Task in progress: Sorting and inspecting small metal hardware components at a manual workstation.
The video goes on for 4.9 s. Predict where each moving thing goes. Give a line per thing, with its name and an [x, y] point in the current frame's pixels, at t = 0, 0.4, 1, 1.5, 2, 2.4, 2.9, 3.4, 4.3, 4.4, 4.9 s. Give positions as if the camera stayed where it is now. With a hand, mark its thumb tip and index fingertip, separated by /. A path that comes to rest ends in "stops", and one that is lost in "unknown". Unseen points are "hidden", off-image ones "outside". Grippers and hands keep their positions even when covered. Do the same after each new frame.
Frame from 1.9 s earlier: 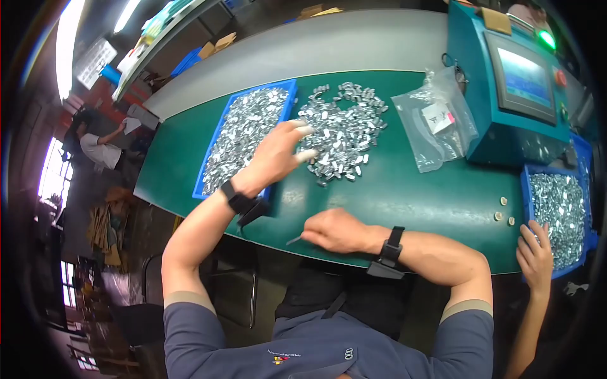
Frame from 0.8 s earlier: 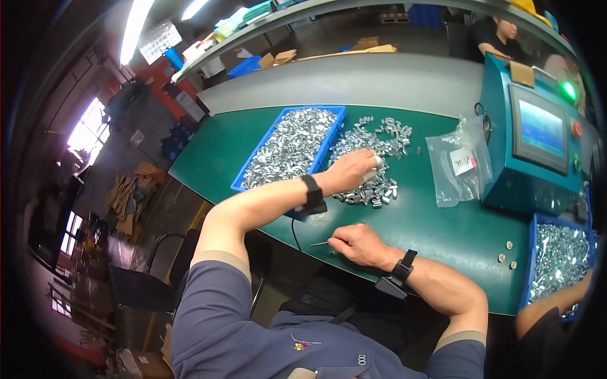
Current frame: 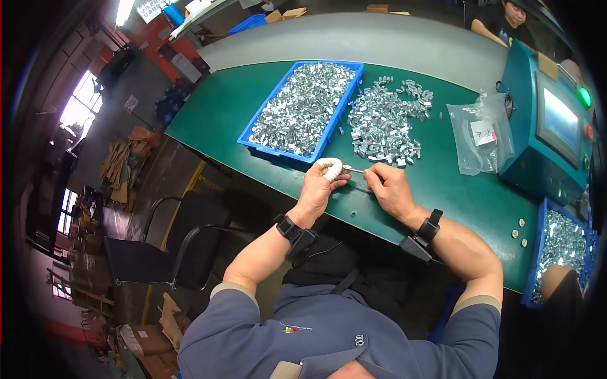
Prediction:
thin metal rod: [357, 171] [362, 173] [367, 175] [367, 188] [370, 187] [376, 186] [398, 183] [413, 169] [386, 178] [379, 180] [383, 187]
small silver metal sleeve: [346, 168] [348, 171] [356, 174] [359, 186] [359, 186] [366, 186] hidden hidden hidden hidden hidden
small silver metal sleeve: hidden hidden hidden hidden hidden hidden hidden hidden [356, 175] [358, 178] [366, 188]
left hand: [339, 164]/[339, 163] [349, 175]/[350, 161] [352, 181]/[355, 169] [362, 192]/[364, 182] [364, 189]/[365, 181] [366, 187]/[368, 180] [325, 148]/[322, 141] [377, 173]/[383, 158] [366, 181]/[359, 177] [364, 183]/[357, 179] [371, 193]/[365, 189]
right hand: [366, 173]/[368, 178] [374, 175]/[374, 179] [378, 175]/[377, 182] [372, 186]/[370, 188] [375, 186]/[377, 189] [377, 180]/[381, 190] [409, 178]/[409, 192] [425, 164]/[422, 180] [401, 174]/[401, 186] [394, 177]/[394, 188] [391, 181]/[394, 187]

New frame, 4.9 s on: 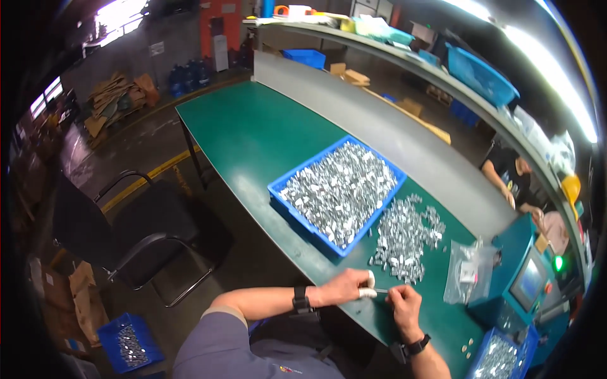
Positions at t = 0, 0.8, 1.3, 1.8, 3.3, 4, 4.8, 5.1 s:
thin metal rod: [382, 291] [384, 295] [379, 290] [380, 297] [385, 282] [387, 286] [390, 289] [398, 282]
small silver metal sleeve: hidden hidden hidden hidden [375, 276] [383, 283] [387, 287] hidden
left hand: [374, 294]/[368, 288] [377, 291]/[377, 289] [374, 287]/[374, 284] [374, 293]/[373, 291] [372, 280]/[379, 275] [378, 285]/[386, 280] [382, 289]/[388, 284] [364, 253]/[367, 250]
right hand: [392, 289]/[391, 293] [390, 293]/[388, 294] [384, 288]/[380, 295] [387, 295]/[382, 307] [395, 287]/[390, 291] [393, 291]/[390, 292] [397, 287]/[391, 295] [412, 281]/[400, 297]

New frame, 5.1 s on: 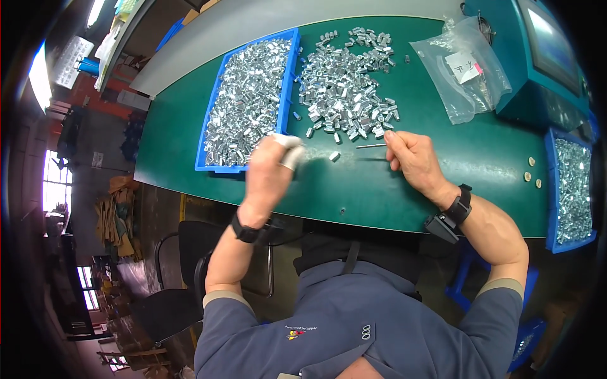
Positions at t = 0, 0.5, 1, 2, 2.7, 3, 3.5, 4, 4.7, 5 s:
thin metal rod: [372, 146] [361, 151] [363, 148] [366, 164] [359, 162] [358, 150] [358, 146] [357, 154] [367, 160] [367, 146]
small silver metal sleeve: [335, 156] [335, 153] [344, 150] [360, 164] [350, 163] hidden hidden hidden hidden hidden
small silver metal sleeve: [309, 133] [309, 133] [309, 133] [309, 133] [309, 133] [309, 133] [315, 134] [342, 153] [360, 162] hidden
left hand: [300, 150]/[297, 144] [337, 159]/[338, 144] [336, 151]/[337, 143] [357, 166]/[359, 158] [343, 161]/[345, 153] [261, 127]/[259, 119] [313, 141]/[311, 134] [340, 157]/[340, 147] [355, 166]/[358, 156] [275, 115]/[275, 101]
right hand: [387, 133]/[391, 160] [376, 146]/[381, 160] [378, 148]/[380, 157] [374, 159]/[379, 173] [369, 156]/[374, 168] [375, 144]/[378, 161] [373, 147]/[376, 156] [372, 155]/[374, 158] [372, 151]/[378, 169] [382, 135]/[386, 158]

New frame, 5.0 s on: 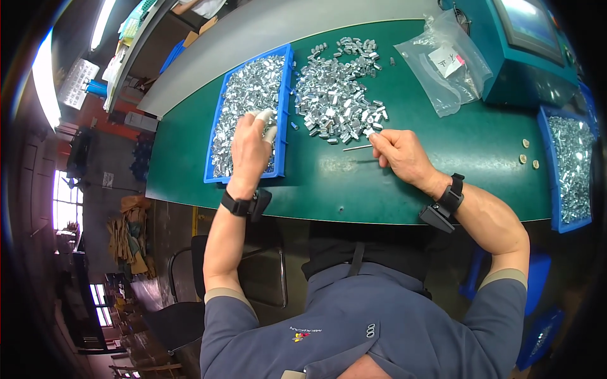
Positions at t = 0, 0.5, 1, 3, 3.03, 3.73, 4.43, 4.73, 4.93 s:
small silver metal sleeve: hidden [309, 133] [341, 152] hidden hidden hidden hidden hidden hidden
left hand: [273, 127]/[272, 114] [307, 141]/[306, 137] [340, 157]/[340, 148] [347, 158]/[345, 152] [347, 157]/[345, 151] [357, 154]/[358, 144] [311, 141]/[309, 128] [317, 158]/[316, 145] [320, 161]/[318, 152]

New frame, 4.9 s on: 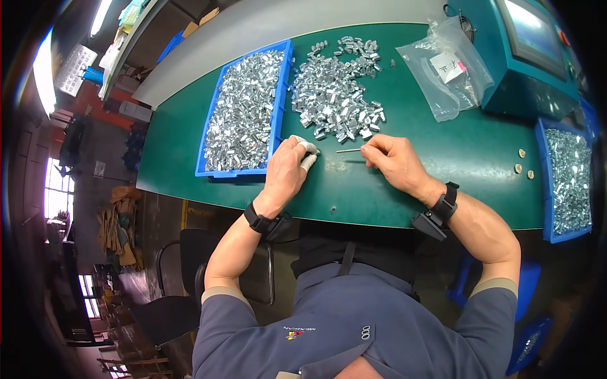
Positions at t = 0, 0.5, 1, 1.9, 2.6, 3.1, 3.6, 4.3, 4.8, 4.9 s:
thin metal rod: [349, 151] [352, 158] [349, 181] [344, 176] [390, 87] [409, 82] [413, 88] [411, 86] stops
small silver metal sleeve: [317, 153] [341, 159] [342, 183] [338, 178] hidden hidden hidden hidden hidden hidden
left hand: [314, 159]/[313, 151] [338, 164]/[337, 159] [345, 188]/[342, 180] [343, 182]/[339, 177] [252, 134]/[246, 124] [378, 62]/[367, 44] [383, 77]/[380, 65] [393, 116]/[387, 93] [360, 126]/[363, 118] [372, 118]/[375, 107]
right hand: [364, 147]/[366, 158] [362, 156]/[366, 163] [354, 179]/[360, 181] [350, 170]/[360, 178] [409, 91]/[401, 108] [431, 88]/[416, 105] [432, 91]/[419, 108] [430, 89]/[418, 106] stops

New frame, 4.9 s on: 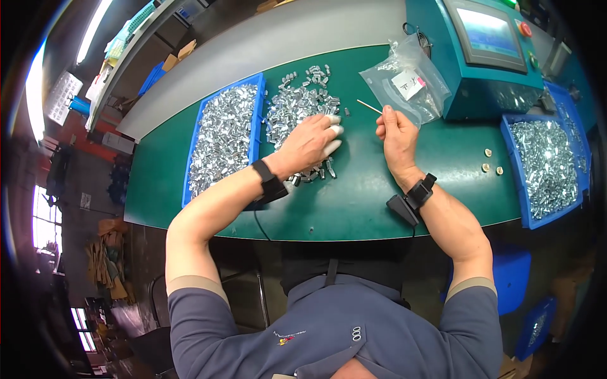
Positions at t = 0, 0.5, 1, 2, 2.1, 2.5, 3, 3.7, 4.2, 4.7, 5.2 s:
thin metal rod: [370, 107] [367, 110] [366, 109] [322, 203] [319, 204] [305, 200] [305, 205] [304, 198] [299, 200] [300, 185] [298, 185]
small silver metal sleeve: hidden hidden [328, 167] [306, 209] [306, 210] [292, 206] [294, 209] hidden hidden hidden hidden
left hand: [339, 143]/[341, 132] [337, 176]/[337, 154] [322, 173]/[326, 164] [308, 214]/[302, 206] [308, 214]/[301, 206] [296, 212]/[293, 202] [301, 211]/[299, 202] [246, 185]/[243, 179] [225, 175]/[213, 154] [279, 190]/[277, 177] [282, 198]/[281, 178]
right hand: [388, 107]/[379, 124] [384, 107]/[377, 125] [382, 108]/[376, 126] [332, 197]/[338, 200] [328, 198]/[334, 200] [312, 193]/[320, 202] [309, 202]/[318, 207] [315, 188]/[321, 198] [311, 189]/[318, 198] [313, 178]/[318, 189] [310, 183]/[315, 189]

